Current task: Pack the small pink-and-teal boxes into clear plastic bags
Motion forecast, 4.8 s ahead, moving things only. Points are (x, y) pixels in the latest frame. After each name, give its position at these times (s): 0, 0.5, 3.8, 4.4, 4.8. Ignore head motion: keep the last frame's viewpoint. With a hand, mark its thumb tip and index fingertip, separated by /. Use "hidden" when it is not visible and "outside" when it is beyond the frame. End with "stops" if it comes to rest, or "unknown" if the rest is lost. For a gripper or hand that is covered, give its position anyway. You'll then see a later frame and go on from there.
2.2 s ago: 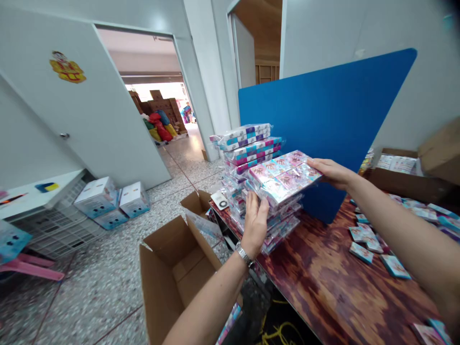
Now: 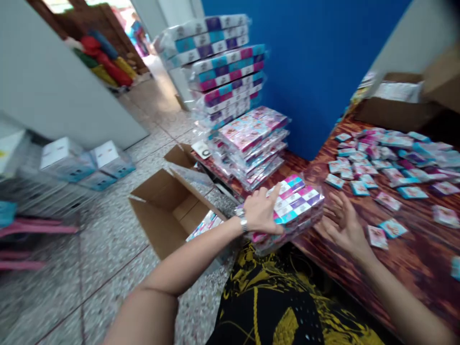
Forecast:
bundle of bagged pink-and-teal boxes: (287, 211) (162, 198) hidden hidden hidden
bundle of bagged pink-and-teal boxes: (216, 56) (216, 56) (304, 121) (302, 204) (303, 199)
left hand: (283, 232)/(279, 182) (173, 207)/(147, 188) (259, 136)/(228, 93) (293, 234)/(293, 195) (314, 224)/(309, 180)
right hand: (320, 221)/(338, 194) (218, 257)/(203, 245) (389, 94)/(355, 89) (335, 206)/(338, 184) (330, 204)/(331, 184)

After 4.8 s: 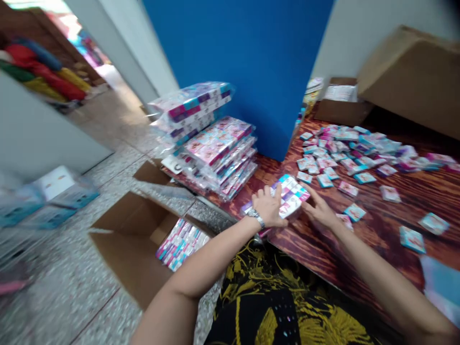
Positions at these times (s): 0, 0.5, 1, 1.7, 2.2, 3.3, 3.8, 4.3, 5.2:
bundle of bagged pink-and-teal boxes: (280, 202) (130, 241) (147, 221) (165, 229) (164, 231) hidden hidden hidden hidden
bundle of bagged pink-and-teal boxes: (193, 108) (193, 108) (193, 108) (193, 108) hidden (187, 112) (189, 114) (234, 149) (279, 198)
left hand: (291, 226)/(281, 184) (144, 253)/(110, 221) (155, 230)/(148, 208) (168, 235)/(162, 220) (172, 221)/(169, 220) (143, 120)/(143, 121) unknown
right hand: (302, 204)/(301, 184) (217, 257)/(205, 241) (200, 269)/(191, 260) (193, 264)/(186, 253) (195, 270)/(188, 258) (207, 82)/(215, 78) (199, 81)/(206, 86) (273, 132)/(272, 116) (300, 199)/(298, 177)

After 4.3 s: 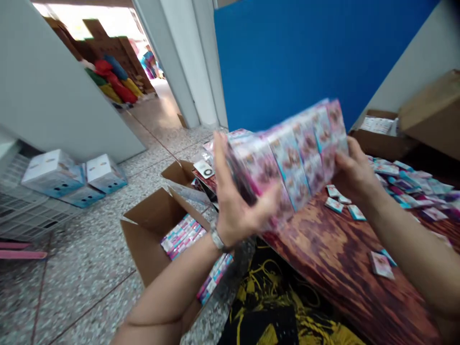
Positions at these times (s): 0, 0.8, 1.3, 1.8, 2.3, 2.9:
bundle of bagged pink-and-teal boxes: (287, 165) (310, 220) (312, 225) (280, 240) (164, 227) (167, 226)
left hand: (276, 204)/(227, 163) (330, 261)/(315, 209) (337, 257)/(314, 208) (277, 277)/(267, 220) (172, 232)/(164, 209) (174, 228)/(172, 214)
right hand: (332, 155)/(326, 140) (337, 226)/(333, 201) (332, 227)/(326, 210) (310, 237)/(298, 216) (209, 296)/(195, 278) (210, 307)/(198, 277)

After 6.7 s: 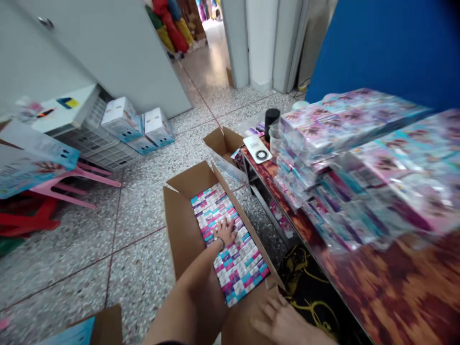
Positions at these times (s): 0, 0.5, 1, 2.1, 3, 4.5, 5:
bundle of bagged pink-and-teal boxes: (413, 172) (413, 172) outside outside (242, 273) (253, 311) (253, 311)
bundle of bagged pink-and-teal boxes: hidden (448, 244) (448, 244) (448, 244) (448, 244) outside outside
left hand: (237, 230)/(232, 219) (348, 221)/(323, 192) outside/(446, 223) outside (247, 301)/(248, 260) (431, 338)/(369, 264) outside
right hand: (260, 335)/(250, 322) outside outside outside outside/(369, 316) outside outside

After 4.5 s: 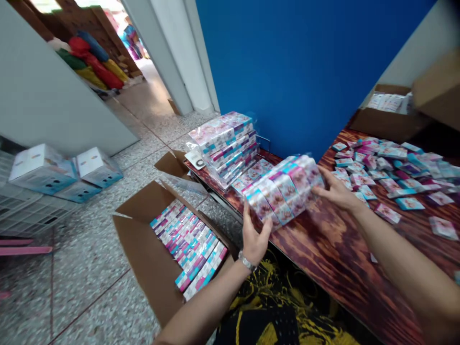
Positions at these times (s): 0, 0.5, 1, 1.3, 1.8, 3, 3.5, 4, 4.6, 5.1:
bundle of bagged pink-and-teal boxes: (283, 191) (311, 211) (318, 218) (204, 247) (174, 235) (178, 244) stops
bundle of bagged pink-and-teal boxes: (221, 131) (221, 131) (221, 131) (221, 131) (221, 131) (221, 131) (248, 147) (253, 180) (284, 199) (285, 196)
single bag of pink-and-teal boxes: (252, 175) (252, 175) (252, 175) (252, 175) (252, 175) (252, 175) (252, 175) (257, 188) (279, 187) (282, 186)
left hand: (269, 219)/(249, 201) (307, 241)/(293, 198) (312, 248)/(307, 202) (213, 267)/(198, 215) (182, 248)/(177, 218) (186, 172)/(178, 166) (239, 187)/(222, 163) (239, 190)/(234, 185) (270, 229)/(248, 207) (296, 224)/(290, 180)
right hand: (310, 188)/(309, 167) (330, 223)/(325, 199) (333, 235)/(327, 215) (312, 236)/(313, 211) (292, 240)/(291, 218) (256, 123)/(266, 112) (274, 136)/(277, 124) (270, 162)/(269, 160) (307, 211)/(302, 197) (307, 213)/(300, 194)

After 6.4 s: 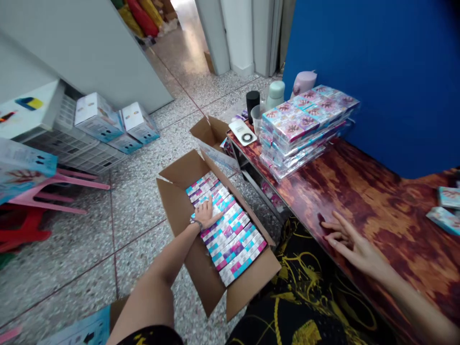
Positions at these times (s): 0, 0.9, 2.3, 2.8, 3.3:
bundle of bagged pink-and-teal boxes: (310, 115) (344, 145) (322, 229) (196, 185) (201, 192)
left hand: (221, 212)/(210, 197) (305, 168)/(282, 150) (305, 262)/(292, 184) (200, 198)/(195, 170) (210, 195)/(201, 184)
right hand: (332, 241)/(333, 214) (387, 142)/(376, 132) (349, 236)/(356, 203) (318, 243)/(316, 222) (318, 243)/(314, 224)

